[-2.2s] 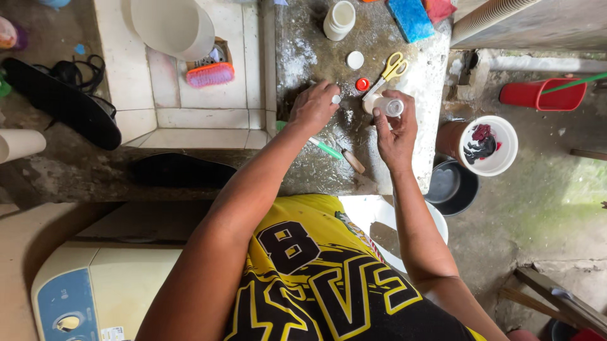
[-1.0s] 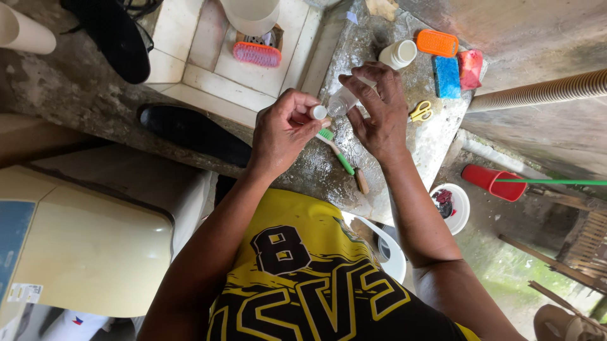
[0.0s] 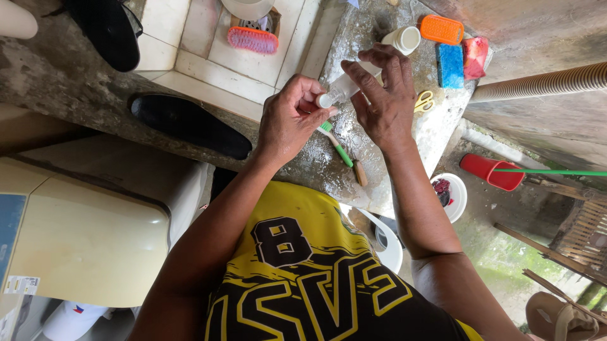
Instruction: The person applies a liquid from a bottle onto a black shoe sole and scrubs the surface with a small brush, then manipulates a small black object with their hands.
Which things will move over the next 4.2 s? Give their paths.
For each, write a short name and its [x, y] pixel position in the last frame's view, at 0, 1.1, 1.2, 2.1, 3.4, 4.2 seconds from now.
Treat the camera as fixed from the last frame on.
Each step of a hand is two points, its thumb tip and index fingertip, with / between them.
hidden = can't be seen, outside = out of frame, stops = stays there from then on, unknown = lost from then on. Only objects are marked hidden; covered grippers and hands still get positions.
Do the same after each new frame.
clear plastic bottle: [351, 82] [357, 83] [357, 82] [360, 83] [362, 81] [416, 82]
small white bottle cap: [324, 100] [329, 100] [330, 100] [332, 100] [333, 99] [296, 106]
left hand: [334, 110]/[321, 92] [339, 109]/[325, 92] [338, 109]/[325, 92] [340, 108]/[327, 91] [342, 106]/[329, 91] [304, 114]/[296, 100]
right hand: [352, 92]/[346, 63] [360, 88]/[353, 63] [362, 89]/[353, 63] [364, 86]/[356, 62] [369, 89]/[357, 62] [399, 85]/[410, 72]

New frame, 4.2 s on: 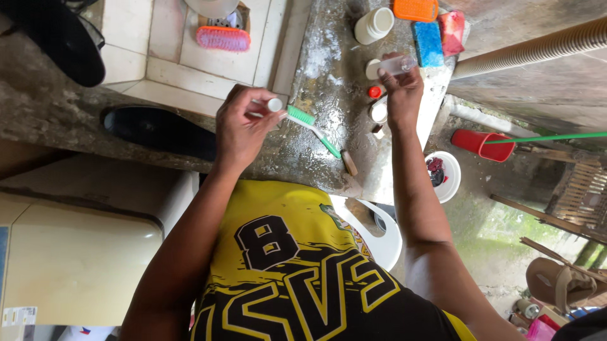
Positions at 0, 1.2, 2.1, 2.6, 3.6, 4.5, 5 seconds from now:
clear plastic bottle: [396, 66] [409, 48] [409, 48] [409, 48] [409, 48] [404, 57] [365, 77]
small white bottle cap: [274, 105] [252, 135] [201, 145] [223, 144] [266, 142] [278, 131] [291, 114]
left hand: [283, 112]/[273, 99] [261, 143]/[247, 123] [87, 132]/[81, 122] [80, 130]/[92, 131] [274, 149]/[271, 130] [285, 136]/[277, 121] [300, 123]/[287, 104]
right hand: [379, 71]/[389, 57] [261, 124]/[247, 130] [202, 152]/[196, 147] [212, 158]/[203, 151] [278, 142]/[266, 135] [387, 57]/[412, 40] [340, 64]/[360, 48]

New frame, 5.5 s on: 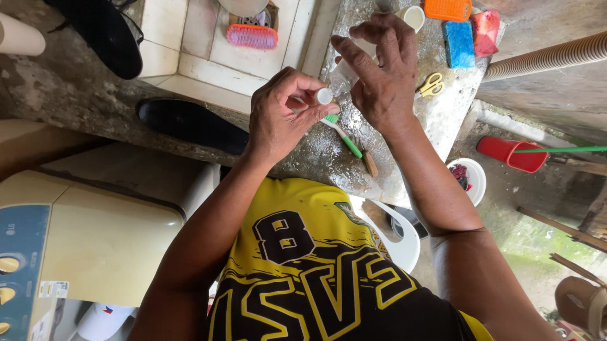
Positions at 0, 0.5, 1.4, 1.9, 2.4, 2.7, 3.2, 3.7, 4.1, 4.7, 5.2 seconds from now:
clear plastic bottle: [356, 63] [351, 69] [351, 68] [426, 55] [441, 34] stops
small white bottle cap: [324, 96] [325, 95] [325, 93] [301, 104] [269, 117] [269, 116] [286, 116] [292, 117] [287, 121] [284, 124] [293, 130]
black shoe insole: [194, 124] [194, 124] [194, 124] [194, 124] [194, 124] [194, 124] [194, 124] [194, 124] [196, 121] [122, 126] [122, 126]
left hand: [336, 107]/[320, 90] [336, 105]/[319, 88] [337, 104]/[324, 86] [311, 111]/[301, 97] [280, 125]/[267, 112] [280, 123]/[269, 109] [289, 120]/[277, 109] [221, 116]/[200, 106] [151, 112]/[140, 115] [94, 47]/[91, 64] [140, 70]/[142, 76]
right hand: [356, 65]/[338, 39] [358, 68]/[338, 42] [356, 63]/[339, 37] [403, 58]/[415, 41] [427, 33]/[441, 26] [427, 43]/[446, 32] [279, 125]/[290, 109] [284, 121]/[291, 109] [282, 128]/[288, 116] [279, 131]/[285, 119] [288, 136]/[292, 125]

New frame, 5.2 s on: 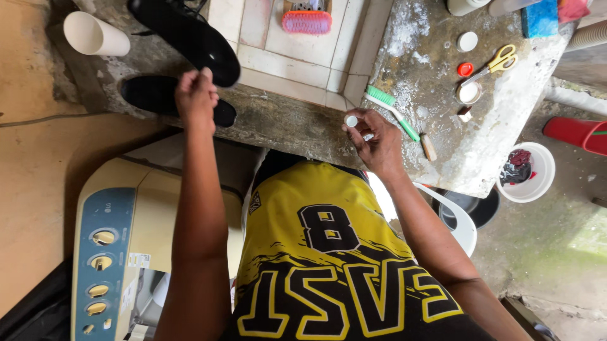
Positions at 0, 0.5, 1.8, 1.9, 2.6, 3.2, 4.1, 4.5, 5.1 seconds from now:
small white bottle cap: [351, 121] [357, 116] [350, 136] [349, 136] [346, 130] [426, 86] [583, 2] outside outside
black shoe insole: [188, 36] [325, 123] [334, 133] stops
left hand: [207, 70]/[208, 75] [339, 155]/[337, 159] [285, 106]/[283, 110] stops
right hand: [346, 128]/[351, 116] [354, 123]/[355, 112] [351, 139]/[350, 131] [351, 141]/[348, 130] [345, 135]/[342, 124] [338, 140]/[339, 132] [574, 4]/outside [555, 8]/outside [419, 112]/[428, 100]

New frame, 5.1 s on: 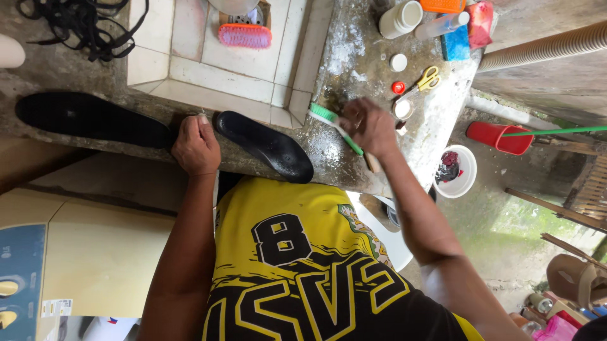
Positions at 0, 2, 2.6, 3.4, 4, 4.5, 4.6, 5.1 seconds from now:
black shoe insole: [266, 145] [268, 138] [255, 127] [273, 130] [269, 130] [268, 131] [280, 146] [284, 141]
orange scrub brush with pink bristles: [245, 36] outside [273, 129] [258, 112] [317, 144] [306, 145] [263, 132] [257, 116]
left hand: [202, 117]/[202, 120] [217, 111]/[207, 115] [223, 107]/[214, 114] [227, 111]/[220, 113] [229, 115]/[221, 120] [227, 115]/[221, 119] [229, 117]/[223, 121] [231, 118]/[224, 123]
right hand: [344, 119]/[352, 107] outside [268, 139]/[279, 120] [265, 124]/[276, 107] [305, 146]/[322, 141] [290, 149]/[307, 139] [262, 139]/[279, 126] [258, 133]/[274, 123]

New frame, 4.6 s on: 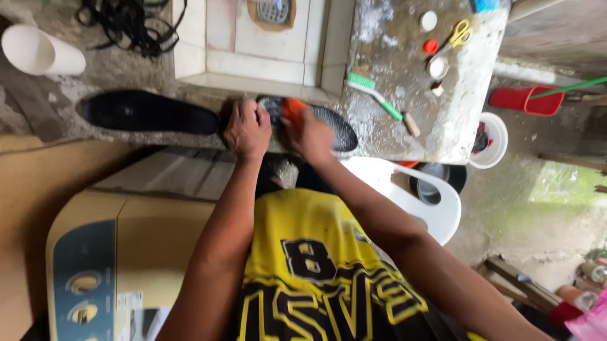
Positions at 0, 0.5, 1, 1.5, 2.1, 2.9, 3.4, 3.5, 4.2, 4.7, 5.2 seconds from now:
black shoe insole: [311, 124] [315, 119] [316, 115] [317, 112] [304, 104] [317, 89] [305, 98] [306, 97] [295, 92] stops
orange scrub brush with pink bristles: [293, 112] [285, 95] [274, 88] [272, 87] [304, 108] [261, 69] [248, 71] [263, 81] [327, 93] [324, 95] [317, 91]
cream washing machine dial: [84, 282] [84, 282] [84, 282] [84, 282] [84, 282] [84, 282] [84, 282] [84, 282] [97, 258] [84, 265] [84, 265]
left hand: [259, 99]/[254, 103] [261, 100]/[254, 106] [259, 101]/[253, 105] [256, 98]/[252, 99] [244, 93]/[239, 81] [244, 81]/[239, 75] [240, 89]/[232, 86] [226, 112]/[217, 109] [104, 251]/[94, 263] [267, 117]/[255, 121] [265, 100]/[254, 110]
right hand: [292, 120]/[307, 104] [287, 113]/[302, 102] [280, 118]/[295, 102] [273, 105]/[288, 91] [296, 118]/[306, 97] [269, 92]/[280, 75] [250, 87]/[262, 68] [264, 92]/[276, 74] [315, 99]/[331, 86] [306, 101]/[325, 90] [301, 95]/[317, 84]

